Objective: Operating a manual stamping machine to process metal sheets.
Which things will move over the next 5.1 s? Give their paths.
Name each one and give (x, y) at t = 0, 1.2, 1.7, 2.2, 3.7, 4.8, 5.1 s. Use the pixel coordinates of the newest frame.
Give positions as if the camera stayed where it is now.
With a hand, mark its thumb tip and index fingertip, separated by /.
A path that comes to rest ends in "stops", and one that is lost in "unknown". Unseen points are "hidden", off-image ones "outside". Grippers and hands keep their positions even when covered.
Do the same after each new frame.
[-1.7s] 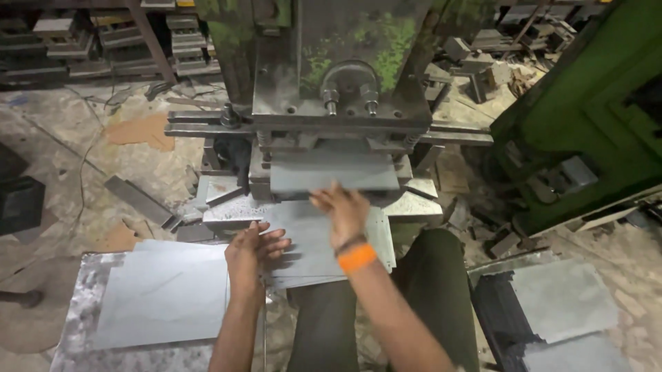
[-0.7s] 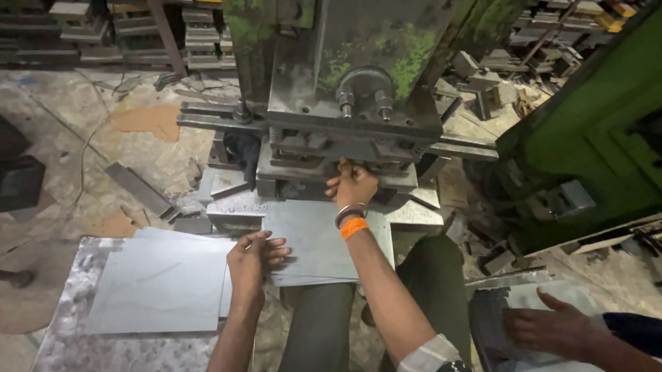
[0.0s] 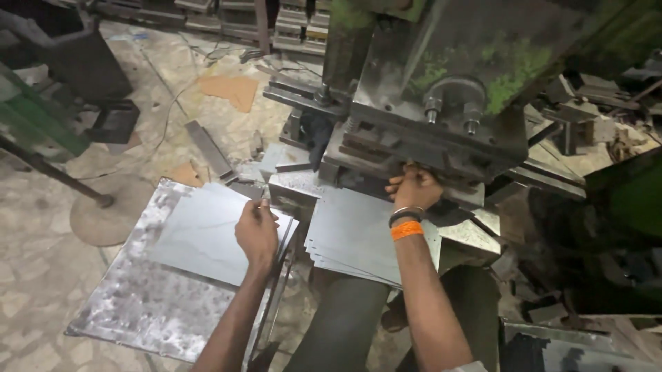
grey metal sheet: (412, 152) (411, 173) (398, 207) (386, 241) (386, 241) hidden hidden
grey metal sheet: (205, 240) (183, 244) (364, 210) (426, 158) (442, 155) (421, 250) (421, 250)
grey metal sheet: hidden (232, 232) (232, 232) (232, 232) (232, 232) (311, 219) (415, 204)
left hand: (264, 204)/(267, 206) (121, 249)/(124, 254) (297, 203)/(297, 200) (339, 195)/(350, 198) (334, 199)/(340, 199) (241, 188)/(244, 192) (348, 175)/(351, 181)
right hand: (411, 167)/(406, 172) (412, 183)/(403, 188) (359, 281)/(364, 254) (423, 160)/(409, 167) (418, 170)/(417, 171) (368, 293)/(367, 282) (407, 234)/(406, 246)

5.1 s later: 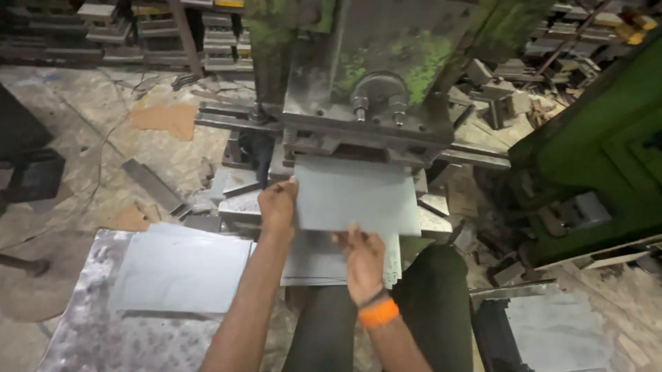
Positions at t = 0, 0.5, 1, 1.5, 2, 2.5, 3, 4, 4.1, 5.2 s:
grey metal sheet: (356, 196) (351, 143) (348, 145) (352, 145) (352, 147) (345, 157) (342, 213) (329, 239) stops
grey metal sheet: (181, 273) (181, 273) (181, 273) (181, 273) (181, 273) (181, 273) (130, 259) (366, 138) stops
left hand: (291, 181)/(295, 187) (289, 188)/(298, 192) (290, 194)/(299, 197) (286, 196)/(294, 197) (272, 193)/(282, 195) (191, 234)/(141, 233) (74, 245)/(71, 246) (299, 200)/(309, 200) (303, 201)/(311, 200) (263, 202)/(268, 204)
right hand: (354, 225)/(354, 237) (344, 152)/(343, 153) (343, 156)/(342, 163) (346, 157)/(344, 163) (347, 159)/(345, 167) (347, 162)/(343, 165) (348, 249)/(343, 272) (355, 145)/(347, 151) (353, 147)/(345, 154) (357, 159)/(353, 166)

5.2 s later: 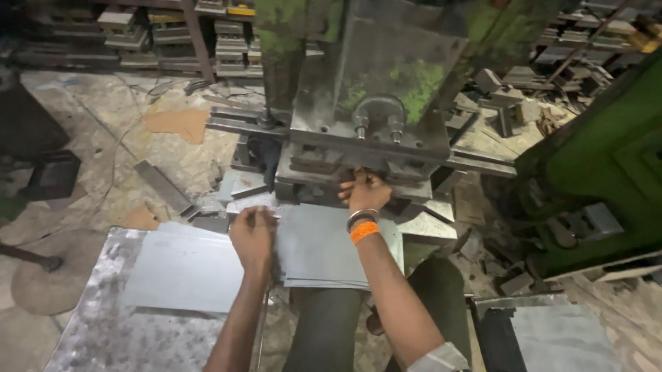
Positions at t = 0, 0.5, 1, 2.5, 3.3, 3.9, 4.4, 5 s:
grey metal sheet: (362, 161) (342, 177) (363, 254) (363, 254) (363, 254) hidden hidden hidden
grey metal sheet: (186, 272) (153, 290) (289, 231) (362, 161) (360, 171) (344, 210) (329, 247) (329, 247)
grey metal sheet: hidden (205, 282) (205, 282) (205, 282) (159, 278) (324, 240) (369, 210) (363, 155)
left hand: (265, 212)/(269, 214) (108, 285)/(92, 301) (224, 219)/(220, 212) (276, 207)/(280, 207) (107, 250)/(93, 247) (256, 203)/(250, 196) (304, 184)/(301, 180) (297, 199)/(309, 203)
right hand: (359, 171)/(355, 178) (361, 178)/(356, 181) (334, 297)/(332, 297) (357, 173)/(353, 181) (360, 176)/(359, 176) (364, 273)/(359, 269) (367, 250)/(377, 258) (360, 167)/(359, 166)

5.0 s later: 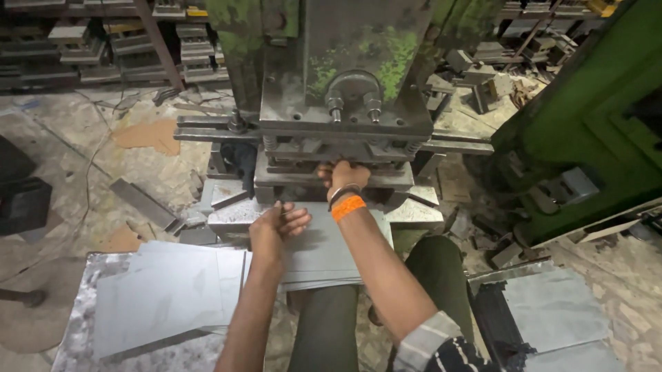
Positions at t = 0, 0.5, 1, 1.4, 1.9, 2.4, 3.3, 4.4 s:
grey metal sheet: (339, 151) (333, 151) (319, 161) (312, 159) (317, 166) (276, 251) (290, 262) (290, 262)
grey metal sheet: (160, 304) (160, 304) (160, 304) (160, 304) (160, 304) (140, 293) (341, 193) (335, 147)
left hand: (276, 204)/(290, 206) (286, 201)/(297, 203) (242, 223)/(252, 221) (212, 227)/(222, 223) (186, 238)/(192, 236) (61, 305)/(58, 318) (281, 200)/(285, 192) (304, 220)/(312, 218)
right hand: (340, 162)/(339, 162) (340, 162)/(338, 168) (341, 167)/(341, 169) (338, 164)/(336, 169) (343, 168)/(330, 170) (338, 256)/(335, 276) (354, 221)/(359, 232) (330, 161)/(330, 171)

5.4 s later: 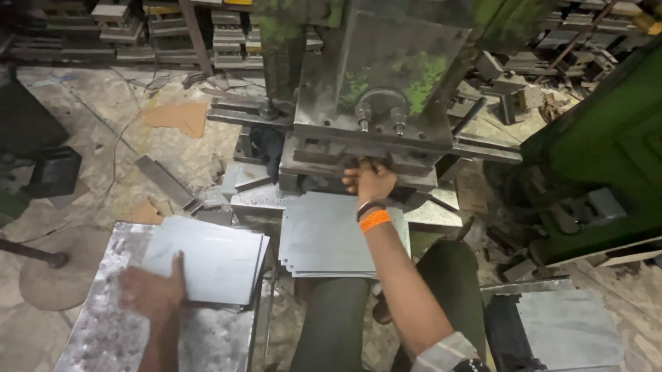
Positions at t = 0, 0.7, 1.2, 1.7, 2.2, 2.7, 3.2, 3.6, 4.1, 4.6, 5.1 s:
grey metal sheet: (364, 153) (367, 206) (357, 220) (346, 235) (346, 235) (346, 235) (346, 235) (346, 235) (346, 235) (346, 235) hidden
grey metal sheet: (199, 262) (183, 231) (329, 213) (369, 188) (360, 140) (362, 140) (366, 140) (366, 141) (363, 151) (368, 199) (347, 233)
grey metal sheet: hidden (212, 267) (212, 267) (212, 267) (212, 267) (212, 267) (212, 267) (212, 267) (212, 267) (194, 264) (199, 237)
left hand: (178, 256)/(128, 271) (116, 238)/(109, 240) (267, 209)/(265, 208) (315, 181)/(314, 178) (319, 197)/(331, 199) (332, 208)/(338, 208) (335, 207)/(340, 208) (334, 209)/(339, 208) (331, 209)/(337, 208) (172, 254)/(117, 277) (132, 243)/(126, 247)
right hand: (366, 164)/(363, 165) (366, 246)/(365, 244) (329, 277)/(335, 244) (374, 218)/(386, 234) (364, 153)/(358, 151) (358, 151)/(357, 160) (360, 153)/(358, 160) (360, 154)/(357, 161) (360, 156)/(361, 157) (377, 230)/(374, 231) (328, 289)/(322, 279)

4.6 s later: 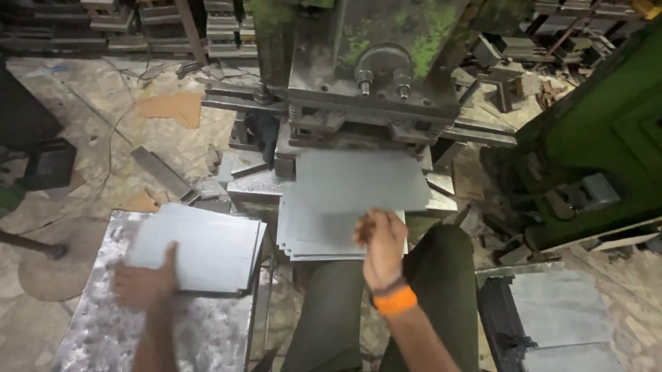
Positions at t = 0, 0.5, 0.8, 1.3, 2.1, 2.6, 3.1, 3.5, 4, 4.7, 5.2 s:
grey metal sheet: (362, 182) (342, 215) (342, 215) (342, 215) (342, 215) (342, 215) (342, 215) (342, 215) (342, 215) hidden hidden
grey metal sheet: (192, 251) (196, 223) (337, 197) (372, 167) (367, 123) (364, 123) (363, 126) (361, 136) (355, 173) (347, 203) (343, 221)
grey metal sheet: hidden (203, 244) (203, 244) (203, 244) (203, 244) (203, 244) (203, 244) (203, 244) (190, 255) (330, 201) (362, 145)
left hand: (170, 243)/(116, 267) (129, 232)/(123, 236) (280, 202)/(276, 199) (317, 167)/(311, 165) (337, 188)/(344, 191) (335, 187)/(341, 189) (313, 186)/(318, 187) (271, 186)/(274, 186) (170, 225)/(123, 239) (266, 179)/(263, 182) (289, 164)/(299, 169)
right hand: (373, 213)/(369, 214) (325, 272)/(320, 263) (332, 253)/(333, 226) (377, 200)/(381, 216) (373, 135)/(359, 141) (361, 138)/(358, 145) (362, 139)/(358, 148) (365, 146)/(362, 149) (363, 198)/(357, 207) (325, 272)/(330, 235) (358, 151)/(354, 161)

